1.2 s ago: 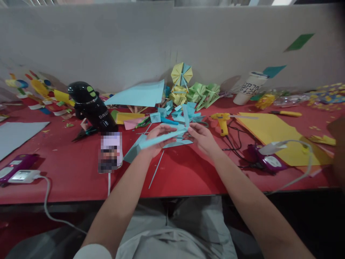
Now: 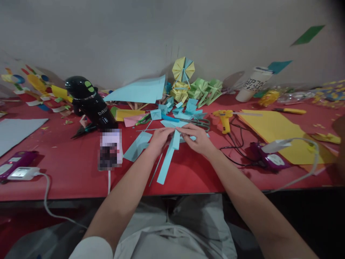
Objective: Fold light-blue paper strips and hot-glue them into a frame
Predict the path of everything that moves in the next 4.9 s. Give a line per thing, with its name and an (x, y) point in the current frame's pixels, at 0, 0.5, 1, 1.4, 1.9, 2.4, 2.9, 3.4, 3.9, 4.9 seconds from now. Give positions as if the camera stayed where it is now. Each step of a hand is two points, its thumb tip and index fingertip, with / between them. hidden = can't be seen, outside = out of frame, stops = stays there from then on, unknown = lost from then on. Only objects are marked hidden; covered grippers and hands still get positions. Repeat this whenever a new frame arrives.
light-blue folded paper strip: (171, 149) (176, 151) (178, 152) (182, 152) (180, 150) (181, 151) (182, 150) (174, 141) (178, 145) (173, 136)
left hand: (177, 128)/(177, 131) (185, 136)/(181, 135) (185, 139)/(183, 140) (187, 140)/(184, 141) (187, 142)/(182, 140) (187, 140)/(183, 142) (187, 144)/(182, 143) (177, 132)/(171, 133) (177, 133)/(171, 135) (174, 132)/(168, 125)
right hand: (182, 134)/(173, 130) (179, 132)/(177, 135) (182, 130)/(185, 133) (184, 129)/(187, 133) (183, 128)/(187, 133) (183, 128)/(187, 134) (185, 125)/(186, 132) (177, 146)/(173, 143) (177, 146)/(173, 141) (180, 140)/(178, 140)

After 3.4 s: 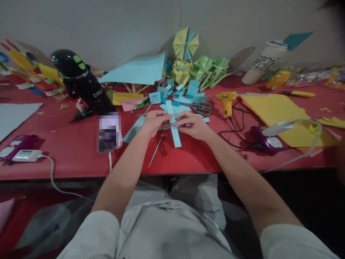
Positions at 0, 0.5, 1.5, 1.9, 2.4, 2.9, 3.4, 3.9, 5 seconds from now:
light-blue folded paper strip: (173, 124) (177, 129) (172, 119) (177, 128) (181, 126) (173, 133) (173, 133) (177, 133) (178, 134)
left hand: (177, 115)/(170, 117) (176, 116)/(170, 118) (173, 115)/(167, 108) (174, 117)/(170, 108) (177, 120)/(181, 120) (182, 121)/(180, 126) (177, 117)/(177, 120) (181, 122)/(180, 125) (177, 110)/(173, 113)
right hand: (176, 129)/(172, 127) (176, 129)/(171, 125) (179, 124)/(177, 123) (179, 127)/(172, 115) (179, 118)/(179, 120) (179, 119)/(177, 119) (179, 118)/(177, 118) (177, 119)/(183, 124) (175, 124)/(175, 115)

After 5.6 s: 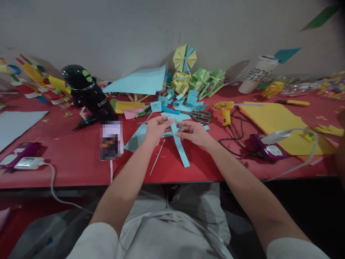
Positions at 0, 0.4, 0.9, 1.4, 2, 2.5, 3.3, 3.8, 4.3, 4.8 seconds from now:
light-blue folded paper strip: (178, 142) (178, 140) (179, 140) (177, 137) (174, 120) (173, 122) (177, 122) (179, 124) stops
left hand: (177, 120)/(173, 120) (173, 116)/(172, 119) (174, 116)/(171, 119) (178, 124)/(171, 126) (176, 120)/(171, 123) (177, 125)/(173, 124) (171, 118)/(167, 116) (169, 122)/(170, 119) (169, 126)/(171, 126) (172, 130)/(172, 128)
right hand: (176, 135)/(176, 127) (176, 136)/(177, 126) (177, 134)/(183, 130) (179, 134)/(174, 135) (177, 128)/(178, 130) (179, 130)/(180, 129) (185, 126)/(185, 128) (187, 123)/(187, 125) (188, 124)/(186, 125) (187, 123)/(185, 116)

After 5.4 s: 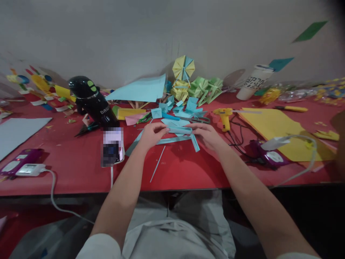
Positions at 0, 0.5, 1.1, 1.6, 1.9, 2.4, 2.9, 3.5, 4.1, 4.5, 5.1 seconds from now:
light-blue folded paper strip: (184, 132) (188, 135) (187, 127) (184, 136) (180, 139) (174, 149) (175, 150) (178, 152) stops
left hand: (170, 129)/(169, 131) (170, 131)/(169, 133) (176, 137)/(176, 135) (181, 151)/(182, 141) (184, 136)/(180, 139) (180, 134)/(180, 137) (182, 134)/(180, 136) (181, 132)/(177, 130) (179, 129)/(176, 127) (177, 125)/(174, 129) (177, 124)/(176, 129)
right hand: (191, 132)/(187, 127) (189, 130)/(187, 130) (196, 122)/(194, 123) (190, 125)/(191, 127) (183, 132)/(185, 132) (180, 135)/(179, 135) (183, 136)/(178, 135) (177, 137)/(180, 140) (175, 144)/(180, 145) stops

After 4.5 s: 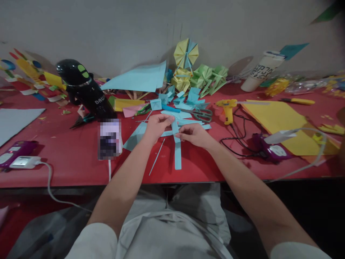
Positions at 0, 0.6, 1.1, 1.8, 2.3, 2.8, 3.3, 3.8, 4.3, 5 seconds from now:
light-blue folded paper strip: (177, 142) (177, 143) (177, 141) (177, 141) (176, 140) (174, 133) (175, 122) (176, 120) (180, 119) (172, 116)
left hand: (178, 117)/(174, 121) (177, 116)/(176, 121) (179, 113)/(174, 121) (176, 112)/(174, 121) (172, 114)/(172, 120) (166, 109)/(165, 117) (164, 114)/(165, 115) (167, 115)/(168, 115) (174, 122)/(176, 111) (171, 118)/(172, 113)
right hand: (175, 137)/(180, 138) (174, 137)/(179, 139) (173, 136)/(179, 137) (174, 136)/(180, 138) (172, 136)/(178, 138) (179, 130)/(173, 119) (187, 126)/(179, 117) (185, 121)/(184, 118) (188, 118)/(187, 117) (188, 117)/(187, 117)

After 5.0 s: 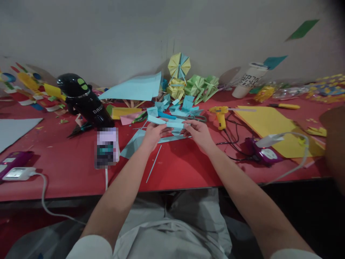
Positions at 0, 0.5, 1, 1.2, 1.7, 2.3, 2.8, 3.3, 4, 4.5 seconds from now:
light-blue folded paper strip: (168, 123) (164, 124) (163, 124) (163, 123) (163, 123) (165, 123) (163, 121) (162, 121) (162, 119) (165, 113)
left hand: (168, 125)/(168, 121) (165, 123)/(164, 120) (165, 122)/(163, 120) (164, 122)/(162, 119) (164, 121)/(162, 119) (169, 122)/(164, 123) (169, 120)/(163, 123) (167, 119)/(163, 122) (177, 125)/(173, 128) (179, 126)/(172, 132)
right hand: (183, 124)/(182, 124) (183, 125)/(182, 127) (183, 125)/(183, 129) (182, 125)/(183, 131) (183, 124)/(186, 131) (186, 121)/(190, 132) (183, 124)/(184, 134) (180, 126)/(183, 135) (180, 126)/(181, 136) (177, 131)/(181, 139)

